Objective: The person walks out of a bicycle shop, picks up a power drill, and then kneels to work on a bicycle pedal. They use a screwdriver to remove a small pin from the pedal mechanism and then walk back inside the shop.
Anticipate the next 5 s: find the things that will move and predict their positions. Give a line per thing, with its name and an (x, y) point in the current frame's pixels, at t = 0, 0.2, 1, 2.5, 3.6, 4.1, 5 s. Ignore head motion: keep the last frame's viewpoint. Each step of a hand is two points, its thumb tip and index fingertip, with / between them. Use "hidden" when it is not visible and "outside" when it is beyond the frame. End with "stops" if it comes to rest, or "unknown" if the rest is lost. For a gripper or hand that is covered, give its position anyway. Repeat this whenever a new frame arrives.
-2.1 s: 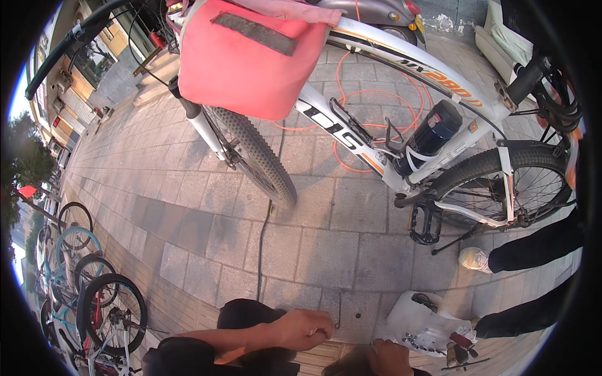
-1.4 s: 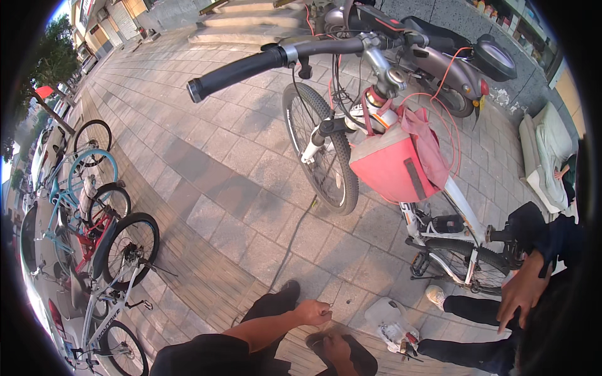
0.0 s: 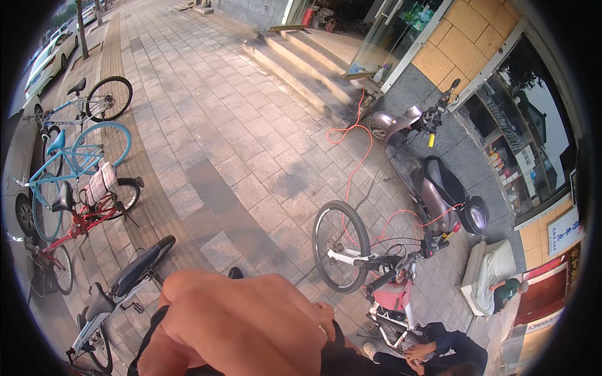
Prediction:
left hand: outside (104, 55)/(195, 60) (201, 109)/(205, 114) (282, 3)/(281, 5) outside outside outside
right hand: (313, 304)/(312, 307) (304, 269)/(303, 276) (294, 89)/(295, 93) (315, 18)/(315, 19) outside outside outside

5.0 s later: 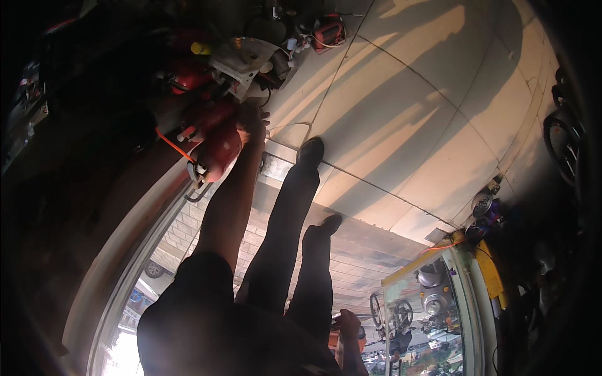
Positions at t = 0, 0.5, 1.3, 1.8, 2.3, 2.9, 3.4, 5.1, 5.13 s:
short black cable with connector: (266, 98) (263, 117) (257, 143) (274, 198) outside (507, 371) hidden hidden hidden
left hand: (256, 102)/(261, 103) (254, 142)/(259, 139) (245, 177)/(252, 175) (260, 246)/(265, 234) outside outside unknown
right hand: (344, 313)/(342, 312) (344, 313)/(344, 310) (345, 332)/(344, 326) (356, 341)/(354, 333) (426, 348)/(421, 332) unknown

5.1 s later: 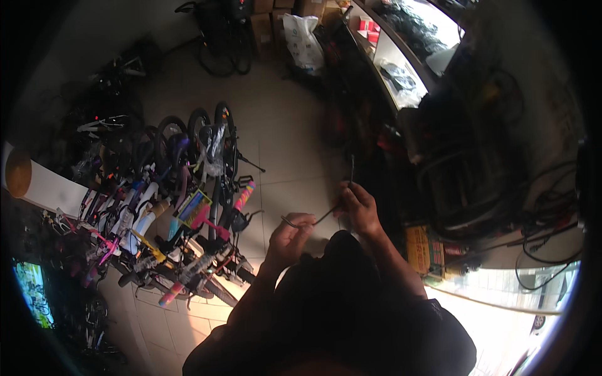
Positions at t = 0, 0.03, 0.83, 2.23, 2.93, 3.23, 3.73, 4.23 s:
short black cable with connector: (327, 214) (329, 206) (280, 54) outside outside hidden hidden hidden
left hand: (308, 228)/(311, 221) (308, 219)/(311, 211) (267, 51)/(267, 51) outside outside outside outside outside
right hand: (347, 190)/(340, 186) (345, 182)/(338, 179) (289, 48)/(286, 52) outside outside outside outside outside

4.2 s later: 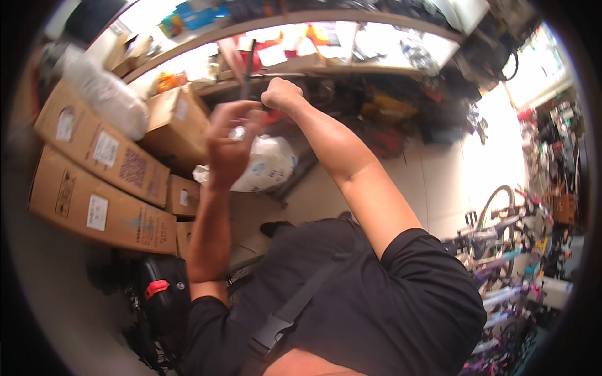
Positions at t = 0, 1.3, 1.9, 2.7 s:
left hand: (253, 119)/(249, 106) (527, 146)/(527, 144) (540, 145)/(535, 142) (550, 136)/(545, 136)
right hand: (274, 99)/(275, 96) (510, 130)/(507, 133) (521, 139)/(519, 141) (531, 139)/(530, 142)

